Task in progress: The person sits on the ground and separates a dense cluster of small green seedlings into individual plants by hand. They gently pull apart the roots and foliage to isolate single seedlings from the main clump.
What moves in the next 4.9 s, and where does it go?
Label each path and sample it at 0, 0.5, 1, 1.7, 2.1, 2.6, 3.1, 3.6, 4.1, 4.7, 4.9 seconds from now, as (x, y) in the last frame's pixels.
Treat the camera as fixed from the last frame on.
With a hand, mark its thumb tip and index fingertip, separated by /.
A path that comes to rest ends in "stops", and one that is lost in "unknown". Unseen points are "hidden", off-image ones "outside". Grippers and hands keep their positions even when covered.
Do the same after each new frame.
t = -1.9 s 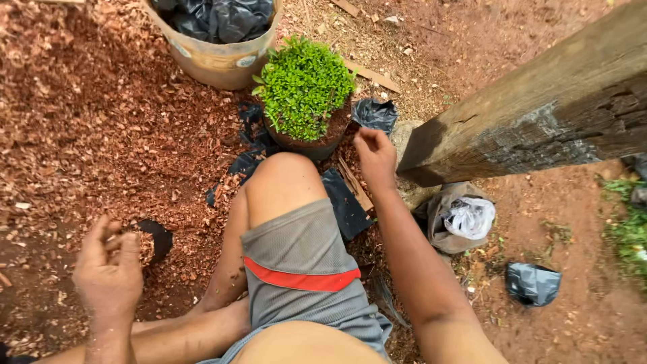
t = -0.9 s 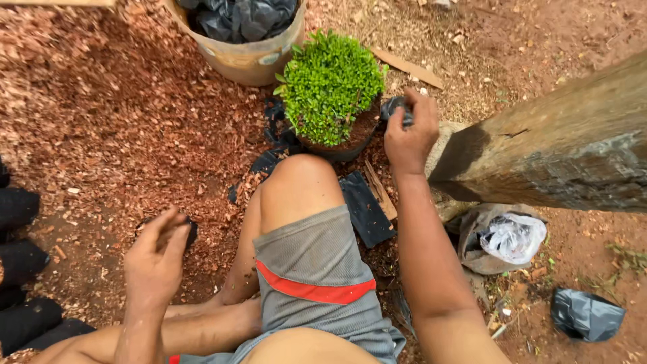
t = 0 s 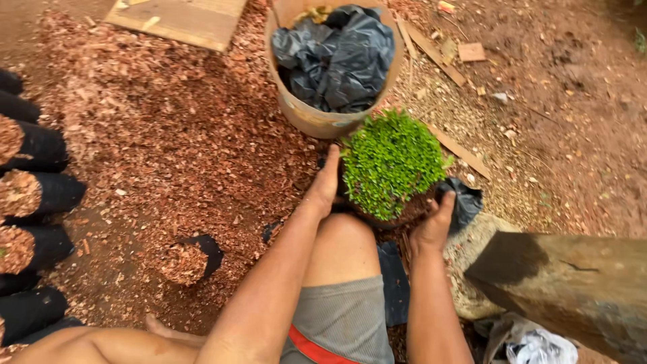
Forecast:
dense green seedling clump in a plastic-wrapped soil ball: (392, 169) (415, 178) (353, 301) outside outside outside outside outside outside outside outside
crumpled open black nursery bag: (461, 203) (476, 209) (485, 324) (437, 359) (438, 341) (417, 304) (434, 202) stops
flat black nursery bag: (394, 283) (394, 283) (394, 283) (394, 283) (394, 283) (394, 283) (394, 283) (388, 270) (403, 328) outside outside
left hand: (342, 138)/(345, 157) (345, 158)/(350, 153) (246, 282)/(302, 260) (222, 299)/(261, 276) (288, 243)/(330, 266) (239, 263)/(301, 299) (277, 243)/(313, 287) (273, 254)/(307, 290) (270, 250)/(304, 288) (249, 238)/(296, 268) (249, 246)/(297, 279)
right hand: (447, 195)/(437, 190) (494, 242)/(479, 228) outside/(480, 341) outside outside (467, 309)/(463, 303) (466, 252)/(468, 241) (388, 297)/(408, 280) (415, 353)/(416, 335) outside outside

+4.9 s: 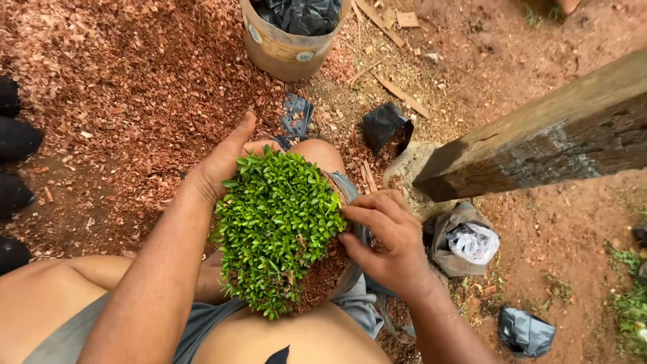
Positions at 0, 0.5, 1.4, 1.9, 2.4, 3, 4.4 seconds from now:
dense green seedling clump in a plastic-wrapped soil ball: (288, 231) (285, 231) (285, 228) (284, 227) (282, 226) (308, 217) (305, 219)
small green seedling sprig: hidden hidden hidden (334, 215) (354, 211) (276, 99) (269, 114)
left hand: (245, 116)/(284, 158) (252, 123)/(289, 161) (251, 124)/(279, 159) (255, 123)/(281, 160) (260, 129)/(287, 164) (286, 123)/(288, 97) (277, 120)/(279, 124)
right hand: (339, 232)/(341, 211) (330, 233)/(332, 212) (335, 227)/(333, 208) (333, 220)/(337, 213) (343, 223)/(350, 211) (289, 121)/(288, 107) (273, 126)/(277, 120)

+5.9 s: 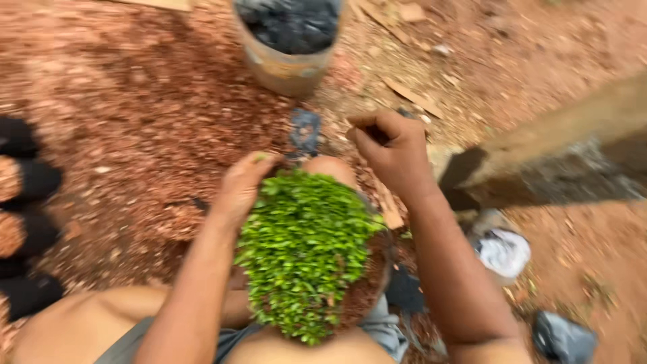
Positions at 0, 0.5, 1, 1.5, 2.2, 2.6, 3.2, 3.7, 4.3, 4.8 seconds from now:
dense green seedling clump in a plastic-wrapped soil ball: (311, 255) (315, 255) (318, 254) (311, 250) (304, 255) (307, 252) (295, 258) (293, 258) stops
small green seedling sprig: (262, 158) (261, 155) (268, 154) (274, 138) (390, 183) stops
left hand: (272, 160)/(275, 159) (273, 154)/(280, 151) (272, 161)/(280, 157) (266, 158)/(283, 152) (269, 166)/(287, 156) (263, 158)/(290, 155) (236, 163)/(275, 160) (233, 165)/(269, 162) (234, 162)/(281, 158) (235, 165)/(293, 170)
right hand: (349, 135)/(347, 124) (274, 166)/(276, 155) (275, 162)/(276, 161) (284, 141)/(281, 139) (391, 190)/(390, 185) (414, 179)/(414, 166) (346, 250)/(340, 213) (330, 261)/(322, 199) (337, 277)/(325, 183) (333, 282)/(339, 192)

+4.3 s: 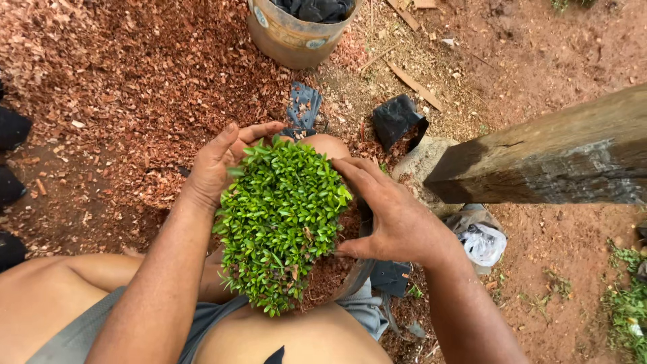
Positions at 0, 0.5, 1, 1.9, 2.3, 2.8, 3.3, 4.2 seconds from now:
dense green seedling clump in a plastic-wrapped soil ball: (293, 226) (291, 230) (290, 229) (288, 230) (292, 235) (289, 230) (295, 214) (296, 217)
left hand: (237, 126)/(286, 128) (239, 130)/(297, 143) (245, 133)/(295, 148) (246, 134)/(287, 150) (253, 137)/(292, 151) (246, 134)/(279, 147) (232, 129)/(257, 137) (236, 127)/(265, 137)
right hand: (339, 255)/(334, 158) (333, 261)/(348, 169) (333, 261)/(348, 171) (324, 255)/(348, 175) (330, 266)/(362, 179) (344, 254)/(356, 238) (352, 229)/(360, 212) (344, 234)/(360, 221)

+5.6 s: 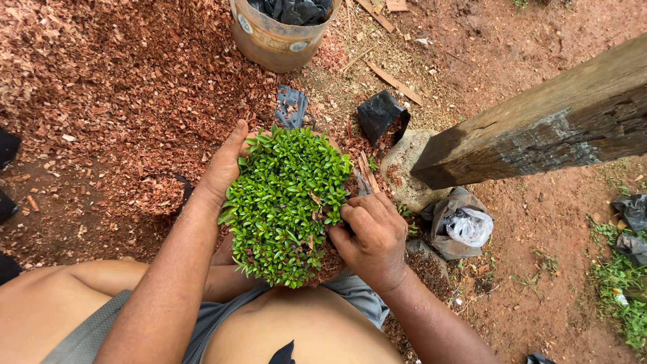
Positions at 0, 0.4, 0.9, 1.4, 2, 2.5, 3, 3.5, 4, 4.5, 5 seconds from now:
dense green seedling clump in a plastic-wrapped soil ball: (291, 206) (293, 210) (275, 233) (283, 223) (290, 216) (285, 206) (290, 201) (293, 199) (293, 200) (291, 201) (289, 207)
small green seedling sprig: hidden (348, 224) (394, 155) (381, 159) hidden hidden hidden hidden hidden hidden hidden
left hand: (234, 124)/(263, 134) (236, 126)/(264, 137) (203, 141)/(233, 149) (225, 131)/(260, 139) (221, 132)/(247, 140) (239, 127)/(269, 136) (246, 129)/(259, 129) (241, 128)/(258, 131) (244, 128)/(256, 131) (248, 128)/(256, 131) (241, 129)/(262, 136)
right hand: (335, 211)/(341, 214) (338, 224)/(350, 221) (389, 168)/(395, 163) (382, 166)/(387, 153) (371, 196)/(378, 176) (331, 213)/(337, 181) (338, 203)/(336, 171) (343, 199)/(342, 169) (347, 202)/(343, 172) (344, 198)/(340, 174) (345, 211)/(340, 192)

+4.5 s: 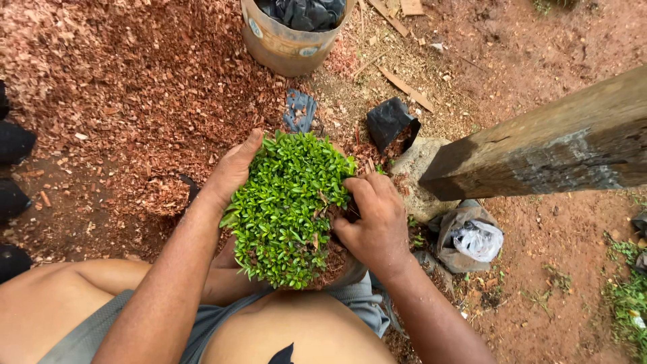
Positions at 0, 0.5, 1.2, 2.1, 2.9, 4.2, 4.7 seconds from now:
small green seedling with roots: hidden hidden hidden (346, 212) (411, 188) (402, 188) hidden
left hand: (252, 135)/(261, 136) (246, 135)/(268, 141) (255, 135)/(278, 144) (251, 132)/(267, 142) (264, 133)/(281, 141) (240, 154)/(249, 148) (239, 149)/(256, 150)
right hand: (346, 211)/(343, 186) (347, 225)/(342, 206) (350, 227)/(349, 208) (353, 222)/(351, 206) (396, 202)/(403, 190) (417, 188)/(413, 177) (338, 218)/(332, 146)

